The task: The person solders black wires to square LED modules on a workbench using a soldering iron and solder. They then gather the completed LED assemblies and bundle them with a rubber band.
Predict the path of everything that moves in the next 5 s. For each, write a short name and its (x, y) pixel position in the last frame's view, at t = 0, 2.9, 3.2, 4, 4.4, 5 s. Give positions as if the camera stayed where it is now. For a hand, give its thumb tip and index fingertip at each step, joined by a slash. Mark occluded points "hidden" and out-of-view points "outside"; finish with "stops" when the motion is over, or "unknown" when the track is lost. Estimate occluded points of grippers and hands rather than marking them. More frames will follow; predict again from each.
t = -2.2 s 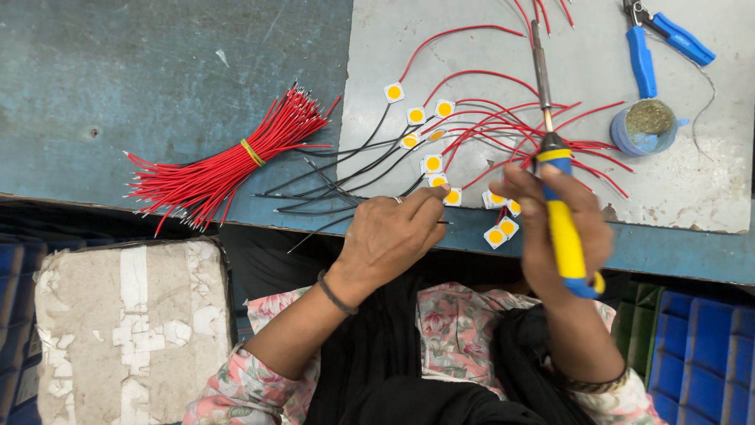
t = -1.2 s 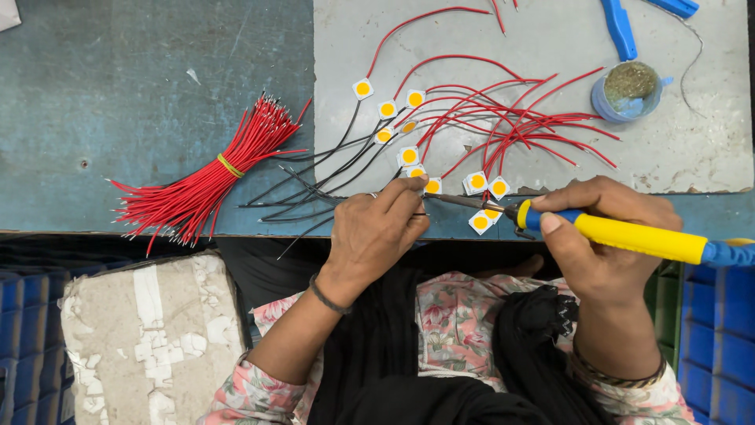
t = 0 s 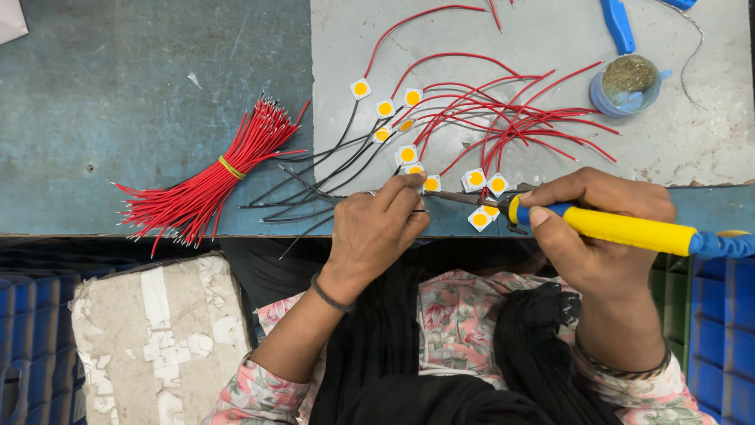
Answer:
yellow and blue soldering iron: (580, 221) hidden outside (745, 171) (725, 177) (696, 188)
square LED module with wire lead: (432, 183) (434, 173) (431, 172) (423, 168) (426, 161) (431, 163)
left hand: (421, 207)/(412, 201) (403, 195)/(407, 181) (375, 141)/(370, 127) (413, 194)/(406, 192) (425, 191)/(414, 185) (423, 190)/(418, 175)

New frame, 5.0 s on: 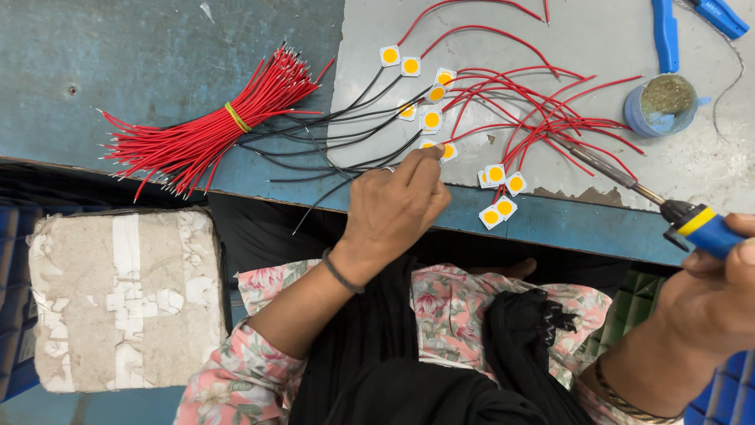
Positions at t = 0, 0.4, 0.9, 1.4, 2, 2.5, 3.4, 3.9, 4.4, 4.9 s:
yellow and blue soldering iron: (694, 221) (664, 223) (611, 220) (602, 216) (617, 217) (661, 233) (585, 225) stops
square LED module with wire lead: (447, 151) (446, 151) (444, 153) (445, 152) (443, 153) (447, 181) (424, 167) stops
left hand: (433, 178)/(432, 162) (439, 173)/(429, 172) (437, 172)/(428, 174) (436, 172)/(429, 173) (432, 172)/(428, 172) (431, 203)/(418, 204) (405, 177)/(413, 165) stops
right hand: (745, 260)/(718, 249) (717, 254)/(693, 247) (598, 198)/(596, 196) (577, 194)/(578, 187) (601, 196)/(599, 194) (677, 224)/(660, 217) (567, 208)/(569, 199) (562, 205)/(567, 192) (569, 208)/(572, 198) (567, 204)/(570, 192)

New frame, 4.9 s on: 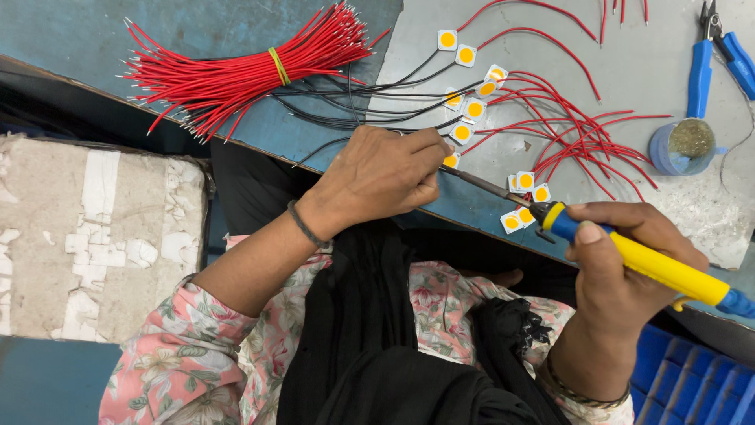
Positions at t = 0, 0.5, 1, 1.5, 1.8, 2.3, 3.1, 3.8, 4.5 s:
yellow and blue soldering iron: (602, 241) (597, 240) (602, 240) (595, 237) (594, 235) (605, 240) (604, 237) (644, 244) (708, 295)
bunch of LED modules with red and black wires: (472, 91) (472, 91) (472, 91) (472, 91) (472, 91) (472, 91) (472, 91) (472, 91) (449, 102)
square LED module with wire lead: (451, 161) (449, 161) (450, 159) (449, 160) (450, 160) (451, 158) (450, 159) (446, 160) (429, 133)
left hand: (426, 167)/(435, 155) (426, 168)/(435, 156) (427, 168)/(435, 155) (426, 168)/(433, 157) (427, 168)/(433, 159) (427, 169)/(434, 156) (427, 169)/(434, 156) (427, 171)/(423, 163) (379, 155)/(369, 114)
right hand: (590, 220)/(590, 209) (582, 220)/(583, 208) (583, 220)/(585, 214) (578, 215)/(579, 206) (574, 214)/(577, 204) (587, 221)/(587, 213) (587, 215)/(586, 211) (645, 229)/(635, 223) (705, 331)/(702, 334)

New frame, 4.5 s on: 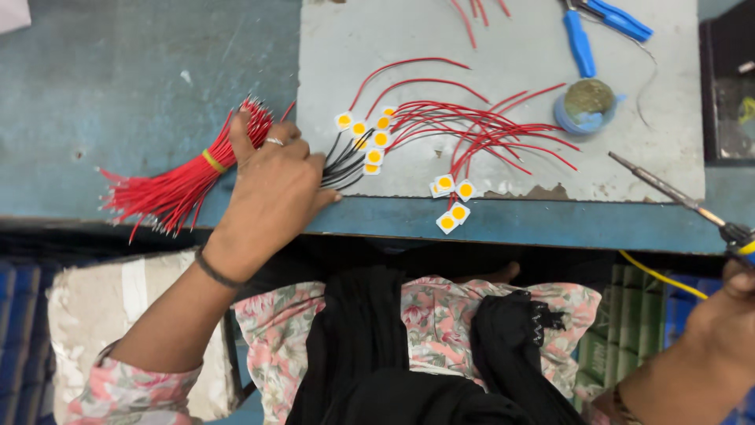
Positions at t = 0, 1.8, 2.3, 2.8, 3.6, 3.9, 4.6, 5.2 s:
banded bundle of red and black wires: (203, 168) (203, 168) (203, 168) (211, 171) (282, 260) (302, 223) (310, 198) (312, 198)
bunch of LED modules with red and black wires: (372, 138) outside hidden hidden hidden hidden hidden hidden
square LED module with red wire: hidden (466, 172) (466, 172) (466, 172) (466, 172) (451, 165) (441, 162) (458, 177)
square LED module with red wire: hidden (470, 195) (470, 195) (470, 195) (470, 195) (456, 192) (446, 187) (449, 186)
left hand: (335, 199)/(315, 169) outside unknown

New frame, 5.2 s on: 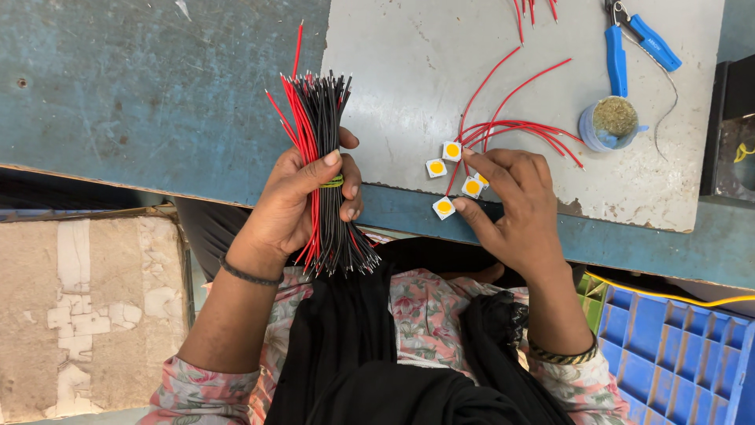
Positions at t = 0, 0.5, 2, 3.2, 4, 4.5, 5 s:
banded bundle of red and black wires: (327, 181) (329, 190) (316, 245) (330, 247) (329, 247) (337, 247) (329, 230)
left hand: (336, 154)/(353, 143) (340, 159)/(361, 151) (322, 226)/(346, 217) (344, 216)/(359, 207) (340, 229)/(355, 221) (350, 231)/(358, 216) (348, 200)/(349, 187)
right hand: (455, 202)/(469, 157) (482, 199)/(490, 192) (334, 198)/(331, 156) (338, 205)/(345, 181) (339, 209)/(337, 183) (341, 208)/(344, 197) (374, 174)/(366, 161)

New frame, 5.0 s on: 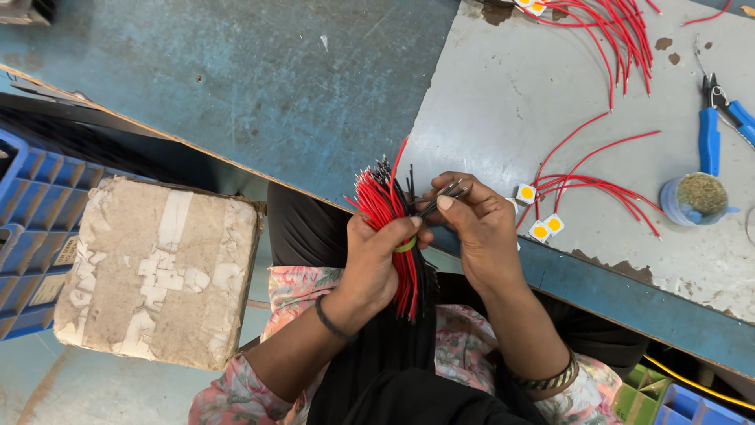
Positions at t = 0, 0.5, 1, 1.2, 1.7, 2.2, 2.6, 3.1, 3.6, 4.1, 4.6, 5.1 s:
banded bundle of red and black wires: (401, 238) (403, 236) (402, 233) (402, 234) (402, 235) (401, 237) (401, 253) (397, 275) (398, 278) (400, 282) (410, 291) (410, 277)
left hand: (415, 220)/(418, 208) (419, 203)/(419, 200) (411, 197)/(414, 196) (411, 198)/(414, 197) (413, 202)/(415, 200) (413, 205)/(414, 199) (424, 242)/(425, 220) (392, 251)/(431, 227) (365, 218)/(439, 225) (347, 218)/(445, 228) (375, 240)/(429, 253) (414, 271)/(421, 248)
right hand: (444, 202)/(438, 189) (429, 205)/(428, 194) (435, 199)/(429, 198) (438, 196)/(431, 201) (446, 196)/(438, 192) (444, 198)/(450, 177) (446, 201)/(447, 179) (442, 241)/(446, 230) (413, 263)/(417, 249) (418, 264)/(415, 251) (410, 283)/(436, 261) (412, 271)/(437, 244)

